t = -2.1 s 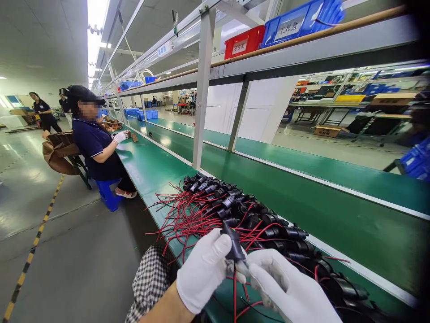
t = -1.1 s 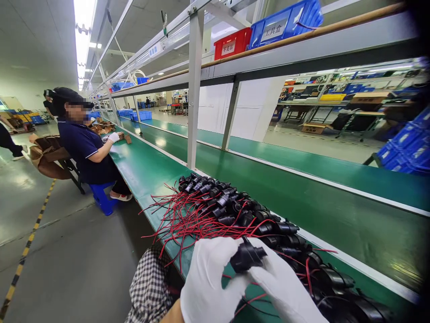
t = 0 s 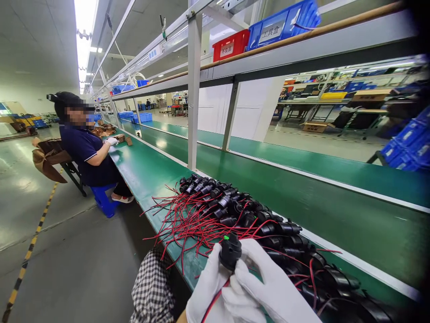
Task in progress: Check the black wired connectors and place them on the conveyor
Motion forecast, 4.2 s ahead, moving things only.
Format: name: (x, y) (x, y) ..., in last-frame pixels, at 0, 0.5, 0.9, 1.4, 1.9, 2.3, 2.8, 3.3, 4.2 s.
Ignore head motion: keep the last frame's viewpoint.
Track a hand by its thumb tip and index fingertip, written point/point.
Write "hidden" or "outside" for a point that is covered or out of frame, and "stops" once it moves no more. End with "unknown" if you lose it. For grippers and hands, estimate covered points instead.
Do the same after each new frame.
black connector with red wire: (230, 252) (282, 225) (304, 178) (259, 187) stops
black connector with red wire: hidden hidden hidden (233, 198) (225, 223) (234, 261) (226, 265) (226, 257) (238, 251)
left hand: (224, 243)/(238, 267) (222, 252)/(260, 285) (213, 256)/(236, 280) (205, 252)/(222, 270) (192, 217)/(200, 220) (197, 229)/(204, 234) (228, 275)/(240, 269) (238, 266)/(224, 254) (229, 253)/(250, 283)
right hand: (233, 266)/(226, 255) (268, 231)/(267, 234) (303, 184)/(309, 182) (228, 197)/(234, 188) (227, 228)/(223, 205) (231, 269)/(231, 236) (236, 267)/(224, 235) (237, 264)/(232, 239) (241, 237)/(222, 244)

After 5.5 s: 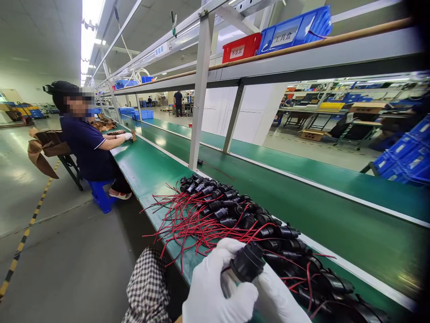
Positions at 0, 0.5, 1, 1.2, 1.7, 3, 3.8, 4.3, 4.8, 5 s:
black connector with red wire: (247, 262) (238, 259) (350, 152) (294, 194) (188, 150) stops
black connector with red wire: hidden hidden hidden hidden (238, 184) (254, 282) (251, 259) (254, 271) (255, 282) (257, 279)
left hand: (251, 284)/(245, 256) (217, 247)/(245, 289) (217, 246)/(222, 252) (214, 254)/(218, 262) (205, 249)/(220, 265) (260, 302)/(258, 272) (231, 246)/(253, 259) (245, 279)/(259, 276) (248, 288)/(254, 267) (251, 291)/(254, 263)
right hand: (256, 272)/(224, 244) (232, 267)/(215, 248) (324, 169)/(330, 162) (291, 195)/(294, 194) (227, 191)/(233, 189) (251, 278)/(243, 245) (248, 272)/(235, 249) (256, 277)/(247, 249) (262, 291)/(247, 246) (255, 285)/(243, 252)

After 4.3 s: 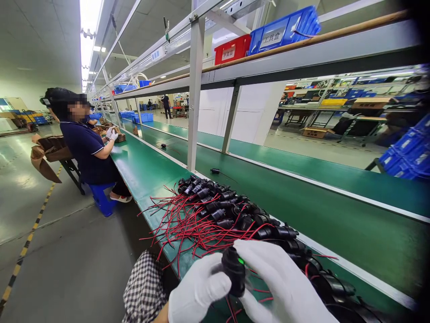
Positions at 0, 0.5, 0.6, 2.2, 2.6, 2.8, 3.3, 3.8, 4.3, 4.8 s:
black connector with red wire: (234, 271) (236, 282) (238, 280) hidden (291, 203) (280, 201) (236, 194) stops
black connector with red wire: hidden hidden hidden hidden hidden hidden (201, 188) (215, 249) (222, 251) (221, 250)
left hand: (232, 280)/(249, 277) (236, 289)/(244, 268) (240, 293)/(244, 264) (215, 257)/(221, 266) (200, 260)/(216, 280) unknown
right hand: (246, 279)/(236, 250) (253, 293)/(236, 247) (246, 286)/(231, 253) unknown

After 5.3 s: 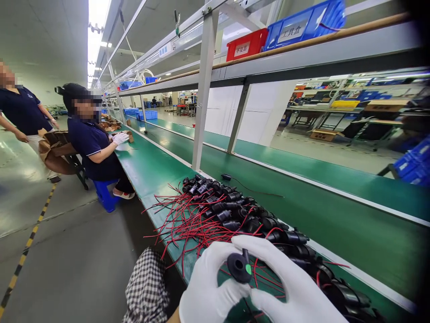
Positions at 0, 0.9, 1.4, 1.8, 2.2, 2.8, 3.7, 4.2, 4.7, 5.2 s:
black connector with red wire: (239, 267) (269, 294) (257, 284) (255, 286) (249, 282) (257, 279) (385, 162) (291, 204) (260, 193) (260, 193)
black connector with red wire: hidden hidden hidden hidden hidden hidden hidden hidden (233, 196) (226, 237)
left hand: (247, 279)/(245, 256) (268, 311)/(251, 269) (261, 307)/(239, 259) (256, 300)/(245, 257) (250, 296)/(250, 265) (258, 303)/(245, 268) (213, 243)/(223, 255) (221, 256)/(215, 272) (204, 258)/(220, 275) (223, 243)/(228, 232)
right hand: (247, 286)/(233, 243) (257, 272)/(250, 280) (262, 287)/(245, 279) (263, 294)/(243, 256) (254, 300)/(234, 251) (281, 301)/(242, 267) (334, 183)/(344, 182) (284, 204)/(287, 203) (229, 196)/(237, 195) (236, 242)/(223, 220)

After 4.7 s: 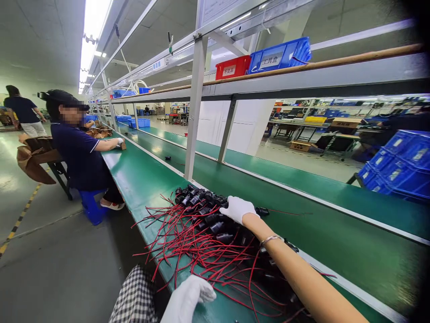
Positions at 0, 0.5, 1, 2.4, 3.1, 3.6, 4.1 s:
black connector with red wire: (224, 207) (222, 253) (237, 306) (229, 280) (236, 308) (246, 294) (232, 282)
left hand: (198, 280)/(215, 297) (218, 262)/(222, 249) outside/(252, 297) (212, 279)/outside outside/(256, 302) outside/(238, 290) (216, 278)/outside
right hand: (221, 207)/(229, 206) (230, 260)/(217, 236) (248, 321)/(225, 293) (229, 264)/(224, 304) outside/(225, 294) outside/(231, 284) (236, 295)/(213, 268)

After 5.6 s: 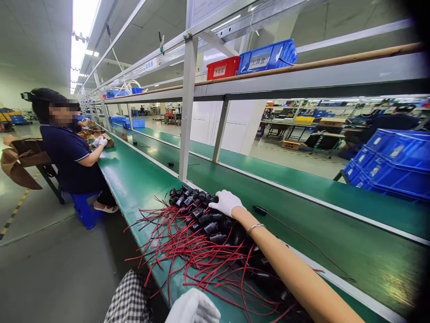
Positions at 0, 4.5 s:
black connector with red wire: (214, 201) (262, 222)
right hand: (211, 203)/(217, 199) (202, 195)/(203, 186)

